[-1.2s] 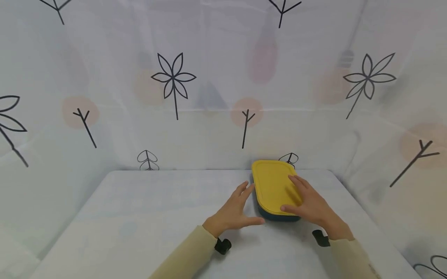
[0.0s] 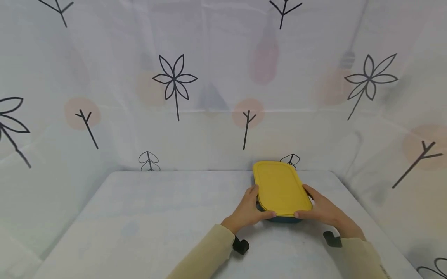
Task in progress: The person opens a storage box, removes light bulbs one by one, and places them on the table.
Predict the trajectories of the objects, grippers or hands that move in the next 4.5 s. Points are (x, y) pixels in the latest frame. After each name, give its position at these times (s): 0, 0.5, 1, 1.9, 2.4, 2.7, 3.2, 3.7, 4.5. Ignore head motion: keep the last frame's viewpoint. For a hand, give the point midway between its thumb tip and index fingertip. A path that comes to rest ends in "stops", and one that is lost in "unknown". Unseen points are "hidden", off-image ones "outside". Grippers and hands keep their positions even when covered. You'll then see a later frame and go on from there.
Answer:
yellow plastic lid: (281, 188) (282, 188) (278, 189) (260, 190) (250, 190) (243, 191) (234, 190) (228, 190) (228, 190)
dark teal storage box: (283, 219) (283, 219) (281, 220) (263, 222) (251, 222) (244, 223) (235, 222) (228, 222) (228, 222)
left hand: (273, 199) (273, 199) (270, 200) (251, 202) (241, 203) (234, 203) (225, 203) (218, 203) (219, 202)

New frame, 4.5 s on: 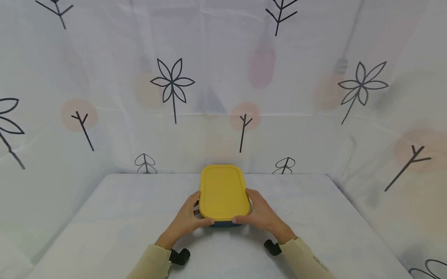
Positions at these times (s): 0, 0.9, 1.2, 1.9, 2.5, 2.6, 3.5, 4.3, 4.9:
yellow plastic lid: (224, 192) (223, 192) (223, 192) (222, 192) (222, 192) (222, 192) (225, 187) (244, 182) (263, 182)
dark teal storage box: (224, 224) (223, 224) (222, 200) stops
left hand: (215, 205) (215, 205) (214, 205) (214, 204) (214, 204) (213, 204) (215, 202) (235, 195) (256, 194)
right hand: (244, 204) (243, 203) (243, 204) (243, 203) (242, 203) (243, 203) (246, 199) (267, 195) (288, 196)

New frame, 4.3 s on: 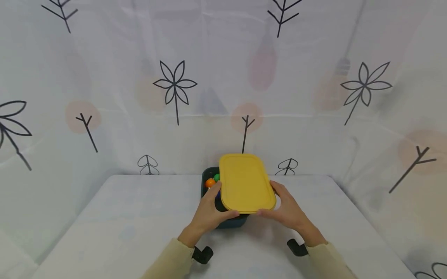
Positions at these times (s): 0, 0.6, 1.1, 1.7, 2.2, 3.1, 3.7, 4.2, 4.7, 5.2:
yellow plastic lid: (246, 183) (265, 184) (277, 184) (286, 185) (288, 190) (288, 197) (288, 198) stops
left hand: (237, 196) (258, 195) (271, 193) (283, 197) (282, 202) (284, 209) (284, 211) (284, 212) (286, 212) (289, 211)
right hand: (270, 196) (291, 197) (303, 196) (315, 197) (316, 201) (315, 206) (315, 207) (315, 210) (315, 205) (310, 200)

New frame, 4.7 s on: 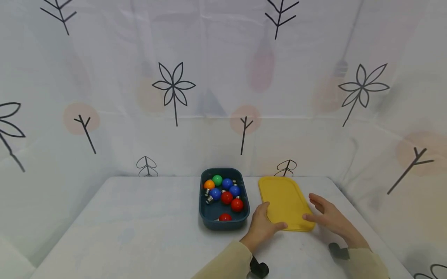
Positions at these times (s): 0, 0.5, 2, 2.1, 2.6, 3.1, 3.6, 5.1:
left hand: (285, 214) (288, 212) (243, 202) (242, 203) (239, 207) (239, 212) (236, 210) (233, 211)
right hand: (314, 205) (308, 201) (268, 202) (265, 201) (254, 203) (250, 204) (250, 205) unknown

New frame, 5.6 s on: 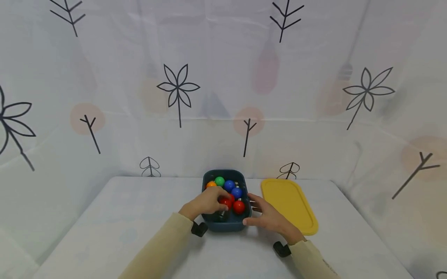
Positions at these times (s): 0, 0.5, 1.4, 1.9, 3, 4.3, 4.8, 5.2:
red light bulb: (225, 205) (209, 191) (194, 189) (194, 193) stops
left hand: (236, 205) (219, 190) (202, 187) (203, 191) (203, 190) (243, 204) (247, 207) (249, 212)

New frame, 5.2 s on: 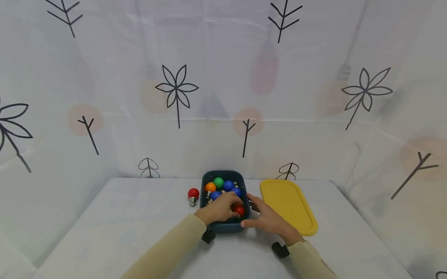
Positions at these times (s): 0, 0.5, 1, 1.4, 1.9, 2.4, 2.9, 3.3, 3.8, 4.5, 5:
red light bulb: (239, 210) (238, 211) (237, 211) (233, 209) (228, 207) (211, 195) (191, 192) (183, 193) (181, 197) stops
left hand: (248, 213) (249, 213) (247, 213) (242, 211) (238, 208) (221, 195) (200, 192) (193, 193) (189, 199) stops

